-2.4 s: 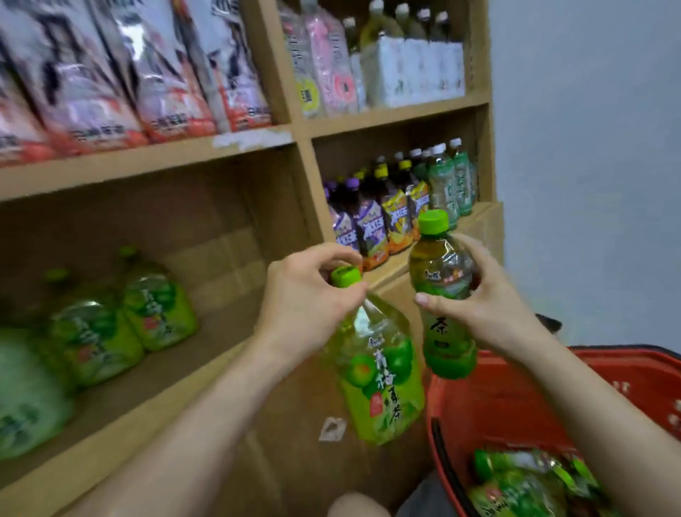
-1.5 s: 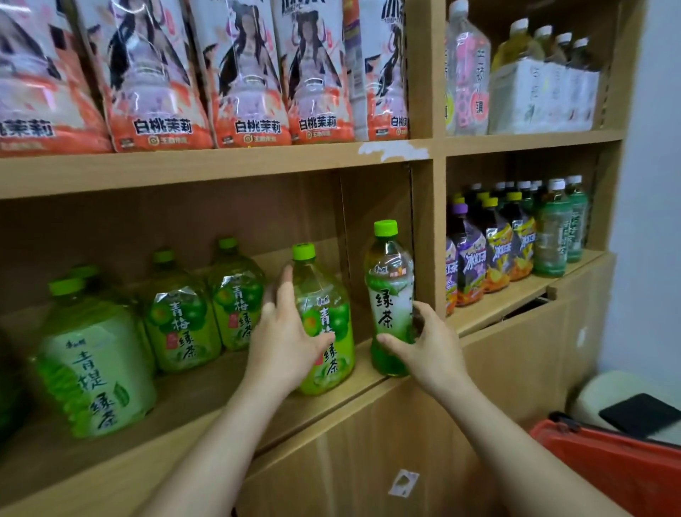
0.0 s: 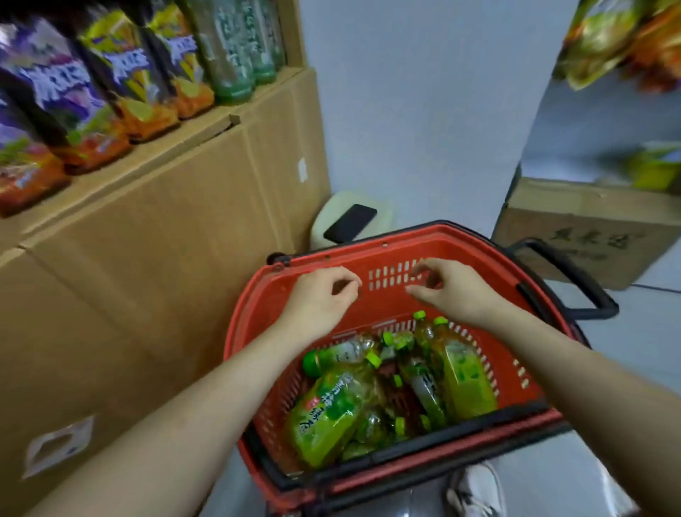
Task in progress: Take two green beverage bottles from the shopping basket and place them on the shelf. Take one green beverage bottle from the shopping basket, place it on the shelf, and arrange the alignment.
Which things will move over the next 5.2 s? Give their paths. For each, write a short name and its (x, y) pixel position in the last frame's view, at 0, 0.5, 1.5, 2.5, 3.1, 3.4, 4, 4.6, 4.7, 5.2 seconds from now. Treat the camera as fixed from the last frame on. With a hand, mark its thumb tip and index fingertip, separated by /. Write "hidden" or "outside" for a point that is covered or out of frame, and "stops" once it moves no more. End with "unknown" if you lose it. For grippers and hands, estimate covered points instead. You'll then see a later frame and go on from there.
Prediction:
slim green tea bottle: hidden hidden (428, 391) (309, 299) hidden hidden hidden hidden hidden hidden
slim green tea bottle: hidden hidden (448, 312) (401, 296) outside outside outside outside stops
large green plum tea bottle: (332, 410) (332, 410) (332, 410) (332, 410) hidden hidden hidden hidden hidden (352, 388)
left hand: (356, 284)/(366, 285) (386, 351)/(392, 343) (432, 354)/(402, 359) (323, 287)/(288, 241) unknown
right hand: (405, 287)/(410, 275) (419, 310)/(431, 281) (410, 299)/(432, 264) (353, 254)/(378, 223) unknown

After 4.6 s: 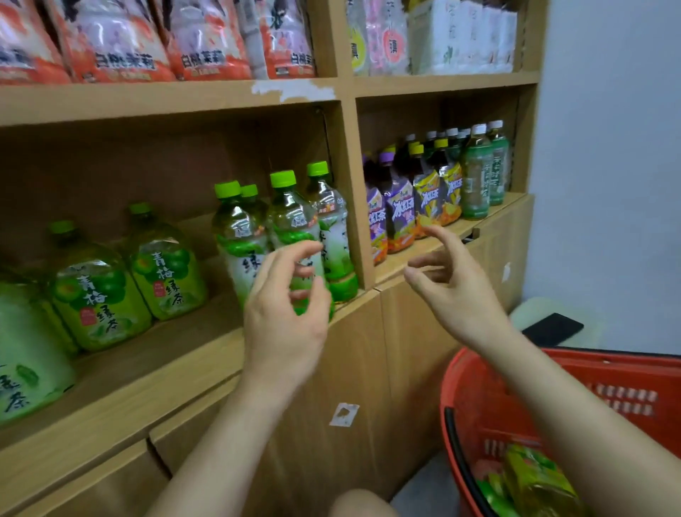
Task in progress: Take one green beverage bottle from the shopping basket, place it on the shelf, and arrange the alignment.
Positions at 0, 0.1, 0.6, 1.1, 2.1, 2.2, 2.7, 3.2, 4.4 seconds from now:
large green plum tea bottle: hidden hidden (559, 493) (576, 469) (226, 334) (171, 331) (75, 329) (85, 326) (73, 294)
left hand: (319, 275)/(324, 241) (399, 295)/(414, 281) (570, 455)/(529, 441) (588, 456)/(563, 465) (250, 432)/(176, 280) (194, 424)/(125, 288) (111, 378)/(19, 298) (99, 370)/(17, 296) (111, 310)/(86, 257)
right hand: (403, 271)/(416, 229) (467, 288)/(469, 262) (630, 436)/(630, 415) (610, 437)/(624, 426) (160, 364)/(281, 229) (114, 352)/(223, 233) (15, 358)/(91, 256) (48, 350)/(95, 254) (191, 273)/(186, 217)

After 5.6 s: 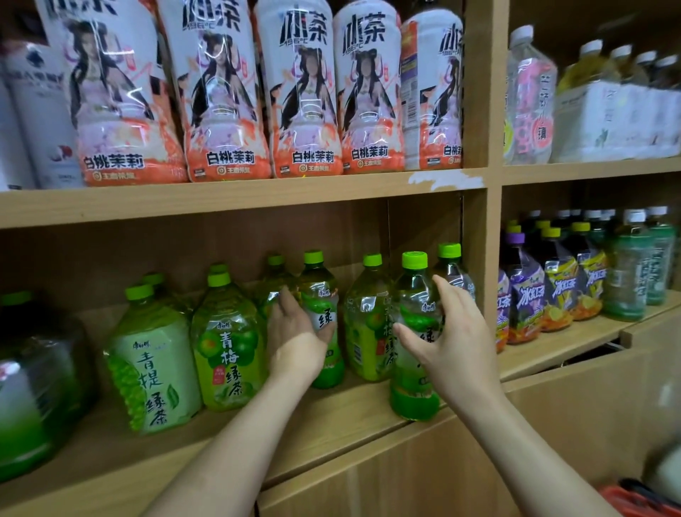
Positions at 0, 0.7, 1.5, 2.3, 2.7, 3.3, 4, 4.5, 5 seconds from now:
large green plum tea bottle: (370, 323) (376, 333) (282, 381) (144, 397) stops
slim green tea bottle: (455, 282) (455, 282) (455, 282) (455, 282) (455, 282) (455, 282) (448, 314) (424, 315) (422, 313)
slim green tea bottle: (319, 320) (311, 310) (311, 310) (311, 310) (311, 310) (311, 310) (311, 310) (311, 310) (305, 319)
slim green tea bottle: (415, 336) (422, 335) (420, 334) (420, 334) (420, 334) (420, 334) (373, 328) (374, 318) (374, 320)
left hand: (330, 320)/(283, 285) (390, 318)/(351, 269) (288, 387)/(240, 325) (139, 404)/(127, 378) (133, 406)/(87, 352) (267, 399)/(269, 355) (392, 346)/(362, 327) (379, 336)/(344, 312) (318, 324)/(276, 275)
right hand: (395, 322)/(434, 270) (402, 326)/(446, 271) (280, 378)/(313, 323) (157, 406)/(191, 387) (161, 411)/(189, 387) (387, 348)/(426, 301) (429, 340)/(477, 298) (415, 347)/(452, 301) (408, 346)/(446, 305)

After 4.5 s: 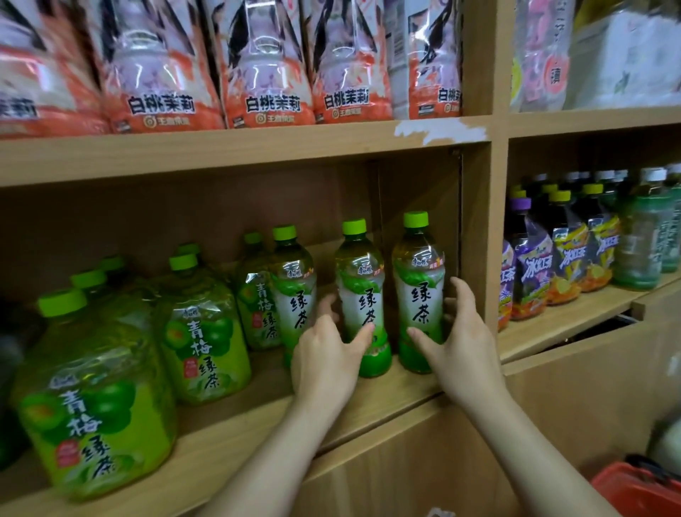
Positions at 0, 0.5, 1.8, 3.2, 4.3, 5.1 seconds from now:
slim green tea bottle: (419, 293) (416, 291) (366, 254) (363, 246) (361, 262) (361, 262)
slim green tea bottle: (293, 295) (285, 302) (271, 312) (271, 312) (379, 276) (387, 264)
slim green tea bottle: (363, 298) (363, 301) (348, 274) (334, 261) stops
left hand: (369, 318)/(329, 293) (300, 308)/(248, 254) (354, 300)/(331, 283) (359, 270)/(358, 224) (389, 301)/(367, 277) (431, 290)/(444, 285)
right hand: (409, 329)/(451, 276) (401, 328)/(444, 282) (369, 282)/(376, 274) (354, 303)/(354, 277) (401, 333)/(417, 287) (497, 370)/(491, 352)

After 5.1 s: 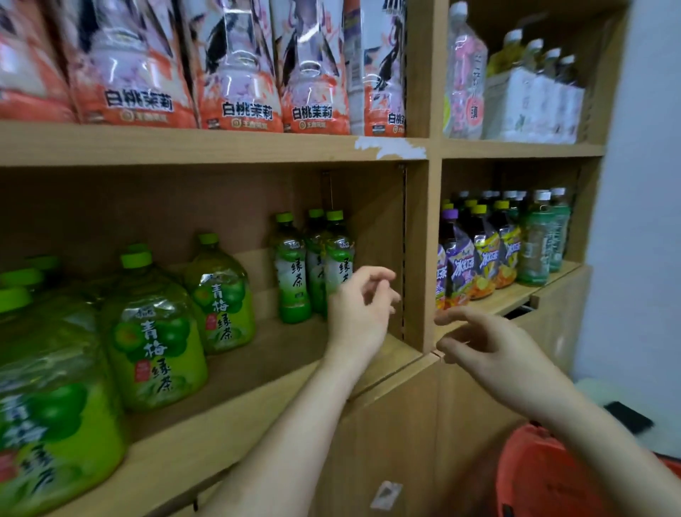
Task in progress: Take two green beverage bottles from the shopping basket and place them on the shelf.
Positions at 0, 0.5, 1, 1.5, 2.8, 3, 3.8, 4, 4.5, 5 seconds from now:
large green plum tea bottle: hidden outside outside outside outside outside (626, 340) (416, 323) (257, 336) (226, 296)
slim green tea bottle: hidden hidden outside outside outside outside (417, 372) (299, 342) (194, 328) (288, 309)
left hand: (382, 282)/(393, 277) (574, 476)/(599, 480) outside outside outside outside (425, 390)/(373, 345) (325, 364)/(265, 313) (224, 346)/(172, 301) (316, 332)/(279, 291)
right hand: (436, 345)/(431, 330) outside outside outside outside outside (552, 376)/(648, 266) (369, 362)/(444, 265) (219, 378)/(289, 289) (286, 385)/(294, 304)

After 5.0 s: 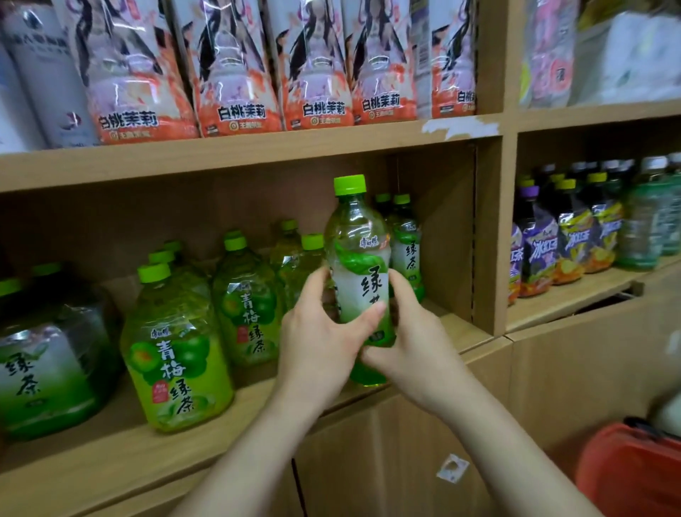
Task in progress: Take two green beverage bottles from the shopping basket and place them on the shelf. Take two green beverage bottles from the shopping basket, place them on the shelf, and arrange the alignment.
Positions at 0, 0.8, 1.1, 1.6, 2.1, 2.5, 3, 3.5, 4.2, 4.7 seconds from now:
large green plum tea bottle: (309, 272) (299, 315) (279, 323) (279, 323) (279, 323) (279, 323) hidden hidden hidden hidden
slim green tea bottle: (361, 282) (398, 300) (402, 298) (380, 268) (376, 256) (431, 270) hidden hidden hidden hidden
left hand: (385, 306)/(351, 269) (339, 339)/(332, 303) (411, 334)/(379, 300) (388, 281)/(358, 274) (390, 277)/(358, 263) (641, 386)/(675, 392) outside outside outside outside
right hand: (359, 351)/(365, 280) (381, 351)/(411, 293) (392, 354)/(416, 313) (438, 353)/(436, 318) (485, 367)/(479, 326) outside outside outside outside outside

